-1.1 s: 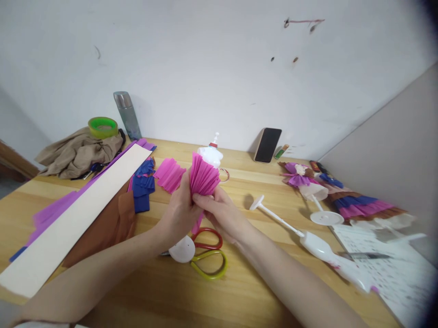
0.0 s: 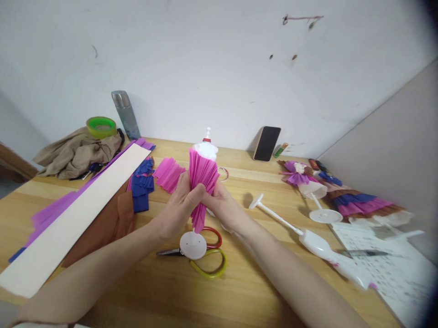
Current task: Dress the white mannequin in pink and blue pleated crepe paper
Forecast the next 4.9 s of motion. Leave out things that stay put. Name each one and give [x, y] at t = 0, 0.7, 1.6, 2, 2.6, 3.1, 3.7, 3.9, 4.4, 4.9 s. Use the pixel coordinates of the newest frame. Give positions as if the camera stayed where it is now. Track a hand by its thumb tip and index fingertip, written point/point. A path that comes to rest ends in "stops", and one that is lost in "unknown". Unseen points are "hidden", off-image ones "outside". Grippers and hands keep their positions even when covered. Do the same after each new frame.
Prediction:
left hand: [198, 188]/[204, 190] [190, 172]/[184, 190] [184, 172]/[175, 190] [184, 171]/[176, 190] [192, 175]/[183, 195] [187, 171]/[181, 194] [191, 176]/[194, 184] [191, 177]/[194, 184] [191, 180]/[197, 185] [194, 179]/[191, 196]
right hand: [191, 188]/[190, 178] [198, 185]/[193, 175] [203, 181]/[195, 178] [200, 185]/[197, 176] [196, 182]/[196, 176] stops

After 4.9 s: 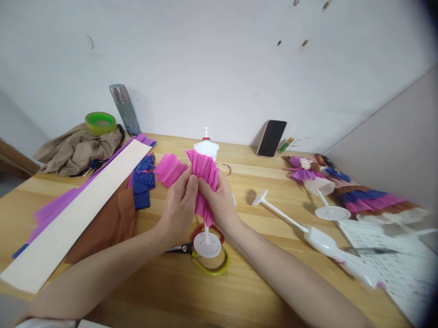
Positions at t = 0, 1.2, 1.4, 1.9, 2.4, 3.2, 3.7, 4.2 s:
pink pleated crepe paper: [204, 182] [209, 178] [209, 178] [204, 176] stops
left hand: [196, 176]/[193, 194] [210, 180]/[210, 176] [209, 185]/[210, 181] [195, 176]/[197, 183] [193, 173]/[196, 180] [197, 174]/[202, 170] [196, 173]/[202, 174] [198, 174]/[204, 177]
right hand: [196, 175]/[200, 171] [203, 173]/[208, 168] [204, 171]/[205, 168] [210, 171]/[203, 164] [205, 174]/[202, 169] stops

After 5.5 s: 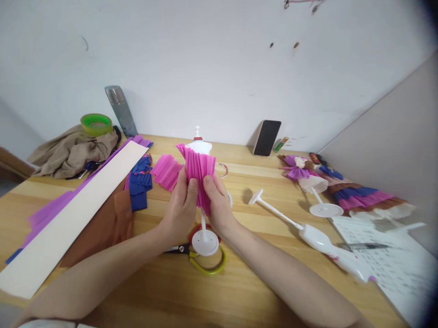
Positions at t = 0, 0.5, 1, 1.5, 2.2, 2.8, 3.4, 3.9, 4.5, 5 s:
left hand: [195, 175]/[198, 164] [195, 176]/[201, 169] [195, 174]/[197, 163] [196, 174]/[199, 167] [190, 166]/[197, 167] [188, 166]/[193, 175] [190, 167]/[195, 162] [186, 163]/[197, 169] [192, 175]/[198, 168] [201, 180]/[204, 174]

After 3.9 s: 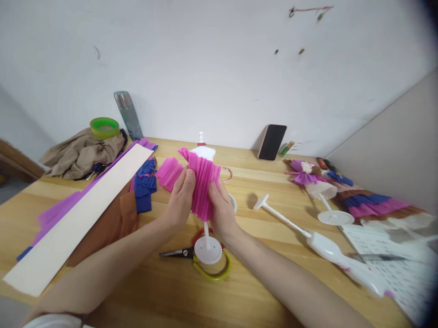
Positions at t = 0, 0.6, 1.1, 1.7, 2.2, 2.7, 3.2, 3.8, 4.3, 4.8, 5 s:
white plastic mannequin on stand: [205, 192] [208, 189] [208, 190] [206, 191] [204, 192] [197, 187] [198, 187] [198, 188] [197, 186] [201, 177] [207, 183]
pink pleated crepe paper: [203, 182] [205, 180] [206, 181] [206, 181] [202, 182] [194, 177] [194, 175] [192, 172] [190, 173] [191, 171] [197, 178]
left hand: [192, 166]/[202, 173] [197, 178]/[203, 172] [206, 183]/[209, 178] [208, 182]/[209, 178] [202, 177]/[204, 178] [195, 169]/[198, 167] [197, 172]/[199, 169] [197, 176]/[195, 169] [198, 177]/[199, 171] [201, 184]/[203, 180] [203, 193]/[208, 186]
right hand: [210, 181]/[202, 166] [216, 178]/[207, 168] [214, 181]/[207, 169] [218, 182]/[204, 166] [209, 187]/[204, 163] [206, 196]/[207, 171] [199, 199]/[206, 169] [197, 200]/[205, 172] [197, 203]/[203, 172] [205, 206]/[210, 163] [218, 198]/[210, 161]

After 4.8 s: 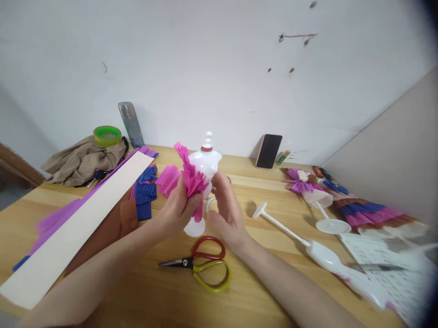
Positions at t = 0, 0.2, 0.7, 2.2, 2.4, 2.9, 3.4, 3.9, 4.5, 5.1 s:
white plastic mannequin on stand: [201, 185] [208, 191] [216, 217] [208, 190] [208, 192] [207, 192] [203, 187] [202, 190] stops
pink pleated crepe paper: [192, 179] [198, 187] [203, 200] [197, 182] stops
left hand: [201, 193]/[203, 188] [204, 201]/[208, 195] [203, 213]/[208, 216] [203, 188]/[202, 196] [203, 190]/[199, 200] [205, 194]/[197, 204] [204, 189]/[197, 196] [203, 187]/[196, 196] [202, 189]/[195, 192] [204, 188]/[196, 196]
right hand: [206, 214]/[211, 172] [218, 206]/[210, 170] [236, 179]/[213, 173] [214, 186]/[213, 181] [213, 188]/[211, 180] [212, 188]/[209, 184] [212, 191]/[208, 179] [204, 192]/[200, 195] [204, 193]/[195, 193] [205, 190]/[194, 190]

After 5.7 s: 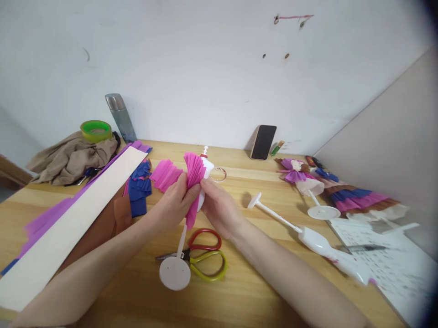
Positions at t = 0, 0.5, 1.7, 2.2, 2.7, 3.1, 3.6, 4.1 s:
white plastic mannequin on stand: [195, 199] [197, 199] [196, 207] [195, 204] [191, 196] [174, 188] [199, 202] [197, 200]
pink pleated crepe paper: [194, 181] [195, 184] [195, 194] [194, 193] [186, 186] [162, 185] [194, 193] [195, 192]
left hand: [201, 183]/[194, 192] [201, 185]/[194, 193] [199, 195]/[196, 202] [200, 194]/[194, 202] [202, 185]/[198, 197] [181, 169]/[183, 188] [208, 195]/[204, 204] [210, 193]/[201, 202]
right hand: [199, 178]/[201, 191] [199, 177]/[196, 186] [190, 189]/[192, 189] [194, 188]/[193, 191] [203, 175]/[186, 186] [202, 177]/[192, 181] [205, 180]/[190, 183] [202, 183]/[191, 182]

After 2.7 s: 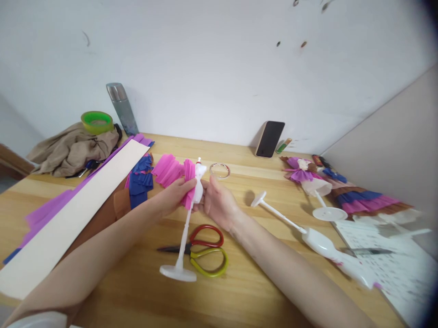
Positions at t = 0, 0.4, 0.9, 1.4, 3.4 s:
white plastic mannequin on stand: [194, 192] [176, 183] [203, 199] [200, 197] [199, 196]
pink pleated crepe paper: [189, 181] [164, 181] [197, 189] stops
left hand: [205, 181]/[200, 193] [184, 164]/[186, 183] [213, 192]/[208, 201] [214, 190]/[204, 198] unknown
right hand: [206, 171]/[189, 181] [206, 173]/[195, 177] [210, 177]/[193, 179] [207, 179]/[195, 178] [201, 184]/[199, 176]

